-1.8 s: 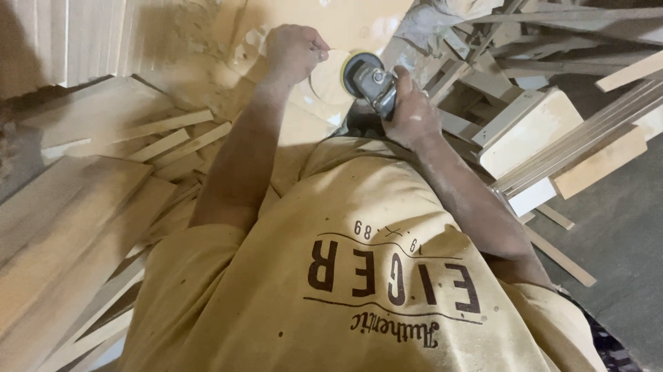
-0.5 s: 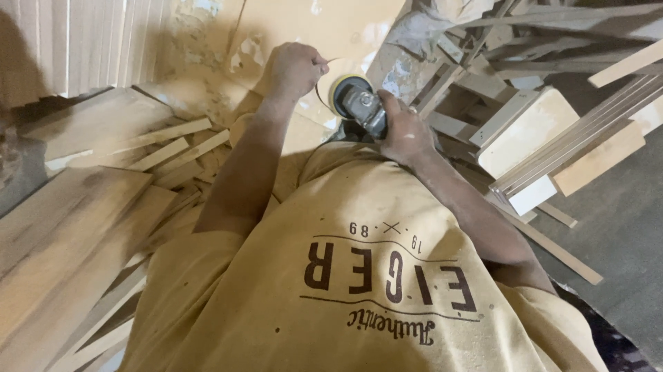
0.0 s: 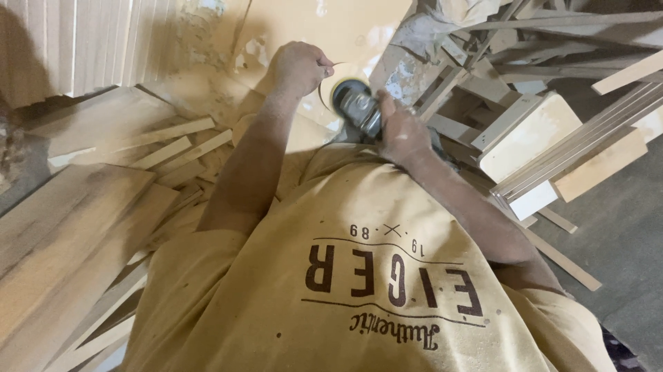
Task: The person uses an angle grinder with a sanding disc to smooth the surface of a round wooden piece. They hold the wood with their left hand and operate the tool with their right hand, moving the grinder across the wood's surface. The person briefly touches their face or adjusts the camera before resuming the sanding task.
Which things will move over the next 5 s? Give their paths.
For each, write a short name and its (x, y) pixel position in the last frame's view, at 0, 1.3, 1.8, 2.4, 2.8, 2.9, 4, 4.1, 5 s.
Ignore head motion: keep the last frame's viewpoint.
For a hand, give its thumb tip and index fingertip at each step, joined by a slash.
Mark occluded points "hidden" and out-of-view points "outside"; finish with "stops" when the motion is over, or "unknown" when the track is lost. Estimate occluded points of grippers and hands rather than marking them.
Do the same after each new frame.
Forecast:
angle grinder with yellow sanding disc: (362, 109) (374, 101) (375, 101) (442, 138) (445, 130) (440, 128) (472, 72) (473, 63) (508, 18)
round wooden disc: (341, 87) (340, 86) (341, 85) (339, 82) (281, 104) (256, 130) hidden hidden hidden
left hand: (334, 71)/(330, 70) (332, 70)/(330, 64) (332, 67)/(330, 65) (337, 109)/(369, 78) (255, 96)/(264, 74) (233, 118)/(243, 105) outside outside outside
right hand: (389, 149)/(381, 92) (393, 133)/(394, 82) (394, 137)/(392, 83) (423, 160)/(457, 131) (430, 154)/(460, 125) (425, 151)/(457, 122) (459, 103)/(485, 60) (463, 94)/(487, 50) (498, 47)/(520, 8)

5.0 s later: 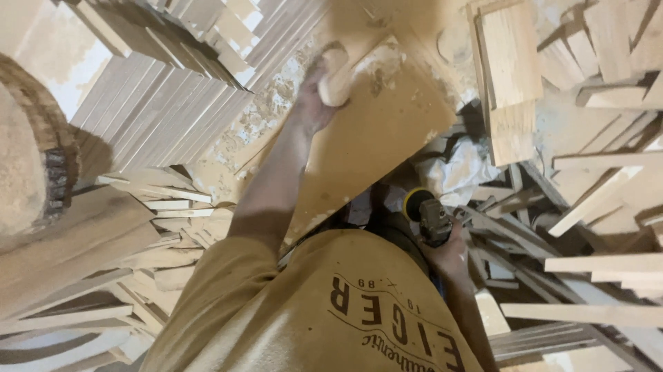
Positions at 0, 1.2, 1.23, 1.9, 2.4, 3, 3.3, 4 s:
angle grinder with yellow sanding disc: (434, 222) (397, 261) (398, 260) (373, 247) (369, 240) (363, 237) stops
round wooden disc: (334, 76) (345, 179) (344, 178) (350, 188) stops
left hand: (329, 66)/(341, 49) (338, 170)/(342, 156) (338, 170)/(342, 156) (353, 170)/(350, 166) (360, 163)/(358, 165) (363, 166)/(363, 165) (364, 167)/(361, 167) (369, 170)/(364, 172)
right hand: (418, 239)/(448, 219) (375, 264)/(413, 257) (374, 263)/(412, 255) (357, 250)/(381, 238) (352, 241)/(369, 233) (345, 237)/(361, 228) (347, 237)/(358, 231) (346, 238)/(355, 232)

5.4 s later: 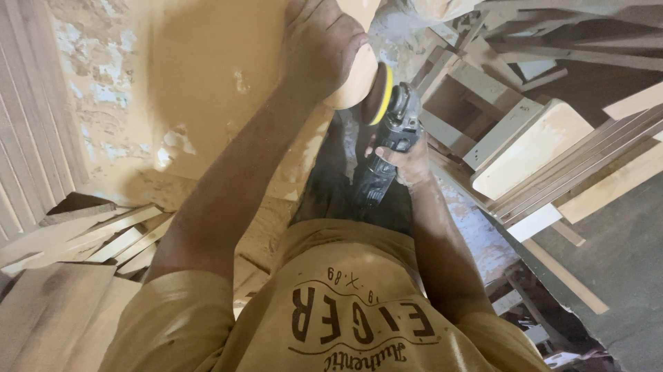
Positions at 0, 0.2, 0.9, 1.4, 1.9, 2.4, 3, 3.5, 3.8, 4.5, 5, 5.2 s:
left hand: (364, 28)/(356, 40) (369, 30)/(354, 42) (349, 21)/(344, 29) (340, 28)/(335, 35) (357, 27)/(348, 36) (366, 31)/(356, 39) (374, 33)/(365, 43) (329, 35)/(327, 41) (339, 29)/(332, 45) (357, 31)/(346, 43) (366, 33)/(353, 40) (366, 34)/(356, 45)

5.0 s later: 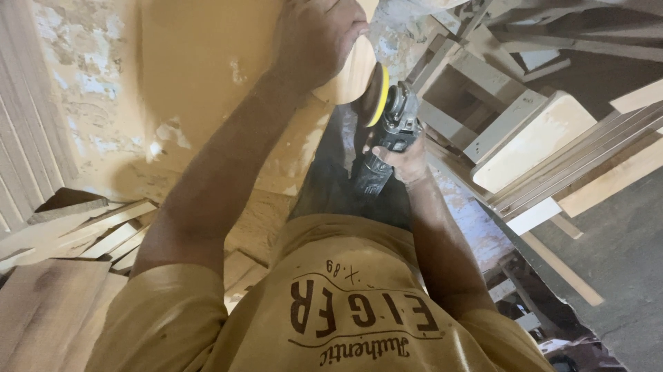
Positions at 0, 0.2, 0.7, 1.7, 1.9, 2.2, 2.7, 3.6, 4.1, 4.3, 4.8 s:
left hand: (368, 20)/(355, 27) (368, 20)/(357, 32) (347, 22)/(339, 35) (355, 18)/(345, 28) (361, 21)/(350, 29) (371, 18)/(358, 35) outside (341, 14)/(329, 23) (340, 15)/(334, 24) (344, 16)/(334, 23) (365, 23)/(352, 30)
right hand: (370, 147)/(378, 126) (369, 147)/(378, 121) (369, 146)/(375, 124) (366, 146)/(377, 127) (365, 147)/(375, 126) (367, 146)/(381, 112) (370, 145)/(378, 127) (364, 146)/(374, 128) (365, 145)/(376, 124) (366, 143)/(375, 126) (369, 141)/(379, 117)

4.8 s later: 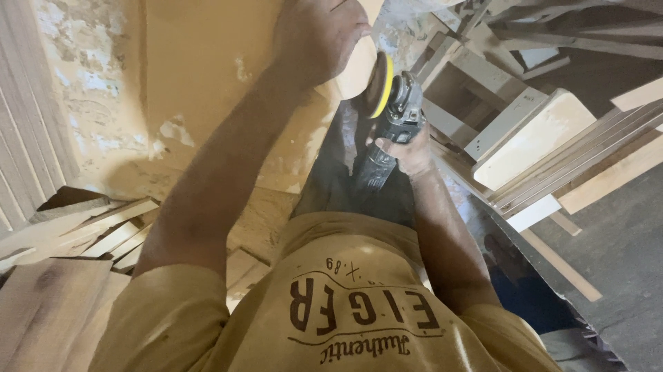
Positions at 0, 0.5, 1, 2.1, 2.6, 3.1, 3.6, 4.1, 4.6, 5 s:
angle grinder with yellow sanding disc: (397, 124) (396, 132) (392, 134) (394, 133) (391, 135) (389, 131) (472, 145) (550, 127) outside (595, 2)
round wooden disc: (343, 64) (346, 67) (346, 69) (341, 69) (347, 73) (340, 73) (352, 83) (381, 326) (336, 91) (304, 90)
left hand: (369, 21)/(356, 27) (329, 29)/(326, 33) (341, 26)/(337, 34) (336, 8)/(333, 15) (349, 30)/(349, 39) (372, 29)/(373, 32) (364, 118)/(376, 42) (280, 334)/(422, 271) (333, 79)/(325, 39) (301, 69)/(289, 52)
right hand: (372, 139)/(382, 115) (375, 148)/(380, 129) (371, 148)/(384, 118) (373, 149)/(381, 128) (371, 149)/(389, 111) (372, 146)/(389, 107) (441, 162)/(453, 135) (506, 144)/(563, 107) (557, 41)/outside (528, 55)/outside

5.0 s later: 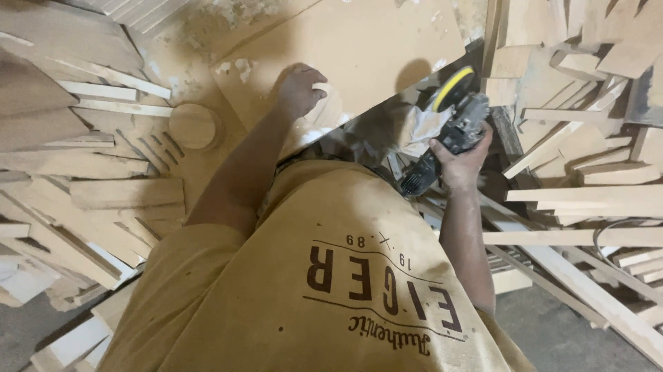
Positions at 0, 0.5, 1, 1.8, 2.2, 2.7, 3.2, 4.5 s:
angle grinder with yellow sanding disc: (458, 131) (338, 142) (330, 125) (326, 138) (395, 147) (378, 146) (339, 131) (403, 164)
left hand: (326, 92)/(326, 81) (312, 91)/(316, 86) (318, 92)/(318, 88) (316, 94)/(318, 87) (309, 119)/(348, 117) (319, 96)/(296, 88) (320, 99)/(316, 90) (316, 91)/(318, 71)
right hand: (431, 139)/(476, 121) (351, 180)/(358, 140) (341, 164)/(350, 120) (346, 168)/(348, 135) (389, 178)/(413, 141) (373, 177)/(395, 144) (359, 168)/(359, 123) (389, 182)/(418, 161)

